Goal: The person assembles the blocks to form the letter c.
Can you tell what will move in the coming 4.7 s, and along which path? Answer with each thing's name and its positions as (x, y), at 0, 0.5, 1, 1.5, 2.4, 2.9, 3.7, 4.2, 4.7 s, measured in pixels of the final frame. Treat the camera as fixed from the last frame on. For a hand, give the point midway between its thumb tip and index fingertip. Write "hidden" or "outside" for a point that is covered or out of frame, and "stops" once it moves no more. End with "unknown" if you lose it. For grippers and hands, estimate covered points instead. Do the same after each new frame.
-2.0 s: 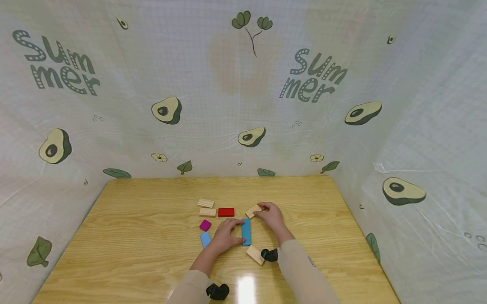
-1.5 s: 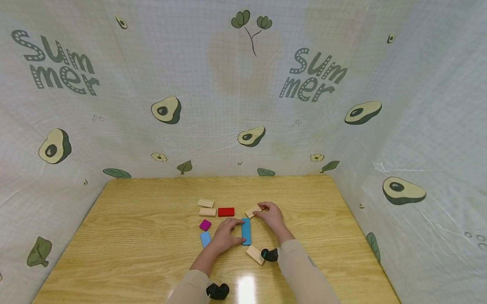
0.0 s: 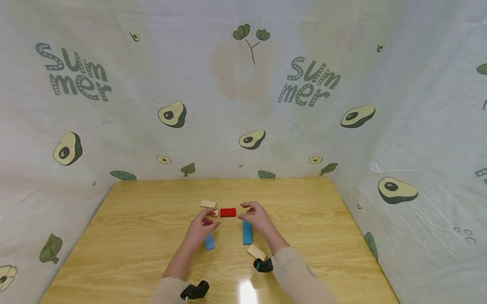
light blue block: (209, 242) (209, 242) (209, 242) (208, 240) (209, 241) (211, 243) (230, 226) (246, 220) (261, 215)
left hand: (218, 218) (202, 223) (193, 230) (190, 233) (193, 235) (194, 237) (210, 227) (228, 223) (242, 222)
right hand: (240, 213) (218, 226) (206, 240) (201, 245) (204, 247) (207, 248) (226, 230) (243, 222) (258, 218)

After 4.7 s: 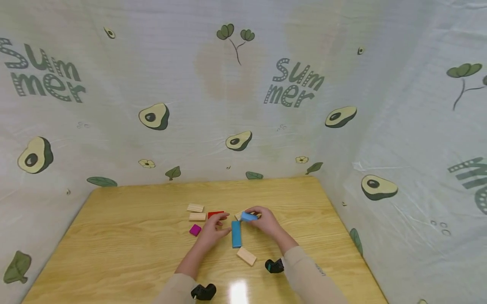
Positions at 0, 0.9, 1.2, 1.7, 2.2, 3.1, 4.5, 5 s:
light blue block: (250, 217) (260, 213) (260, 213) (260, 212) stops
right hand: (247, 220) (259, 216) (259, 216) (262, 215) stops

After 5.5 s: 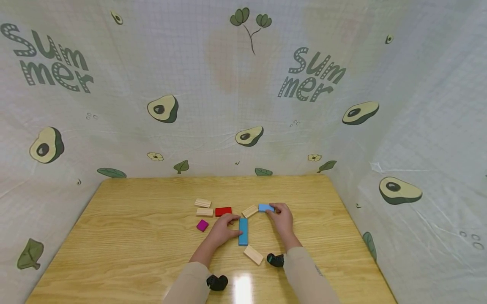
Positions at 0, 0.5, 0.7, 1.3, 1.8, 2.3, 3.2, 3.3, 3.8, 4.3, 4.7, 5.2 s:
left hand: (243, 228) (243, 227) (243, 228) (243, 228) (242, 226) (232, 224) (202, 223) (199, 223) (192, 224) stops
right hand: (270, 210) (270, 208) (270, 208) (270, 208) (272, 207) (261, 209) (217, 215) (213, 215) (208, 215) (207, 217) (212, 217) (211, 218)

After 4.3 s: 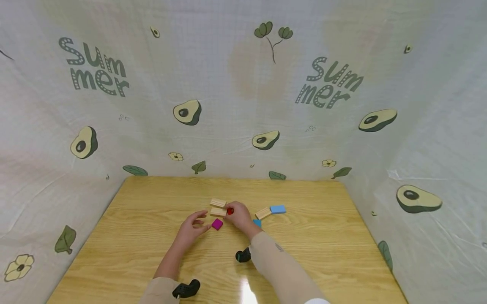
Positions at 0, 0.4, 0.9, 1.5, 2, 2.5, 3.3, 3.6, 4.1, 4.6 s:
red block: (231, 211) (231, 211) (231, 212) (241, 212) (259, 215) (274, 224) (286, 241) (287, 244) (288, 252) (288, 256)
left hand: (208, 221) (209, 221) (211, 222) (221, 222) (234, 222) (248, 226) (262, 240) (262, 243) (262, 244) (261, 241)
right hand: (223, 216) (227, 216) (227, 217) (237, 214) (253, 218) (269, 227) (281, 244) (281, 248) (281, 255) (281, 258)

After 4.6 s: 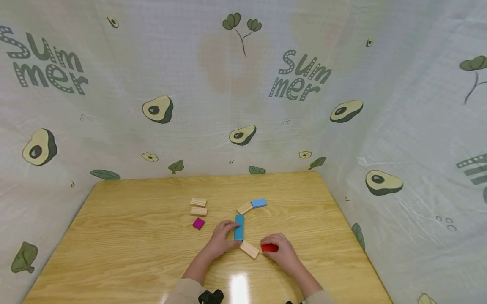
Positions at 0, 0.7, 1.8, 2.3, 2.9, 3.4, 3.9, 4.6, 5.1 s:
right hand: (263, 251) (271, 248) (272, 250) (271, 252) (269, 255) (269, 257) stops

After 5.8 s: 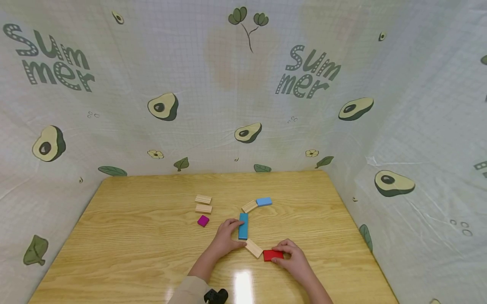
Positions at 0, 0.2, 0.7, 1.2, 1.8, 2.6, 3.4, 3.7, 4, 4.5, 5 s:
plain wooden block: (203, 209) (203, 209) (203, 209) (203, 209) (203, 209) (203, 209) (203, 211) (209, 211) (218, 210) (237, 208) (252, 207)
left hand: (246, 236) (246, 236) (238, 230) (216, 223) (193, 221) (179, 226) (178, 228) (183, 224) (194, 222) (211, 217) (228, 215)
right hand: (273, 258) (273, 258) (272, 249) (251, 226) (220, 218) (203, 214) (207, 217) (212, 217) (222, 214) (240, 213) (256, 211)

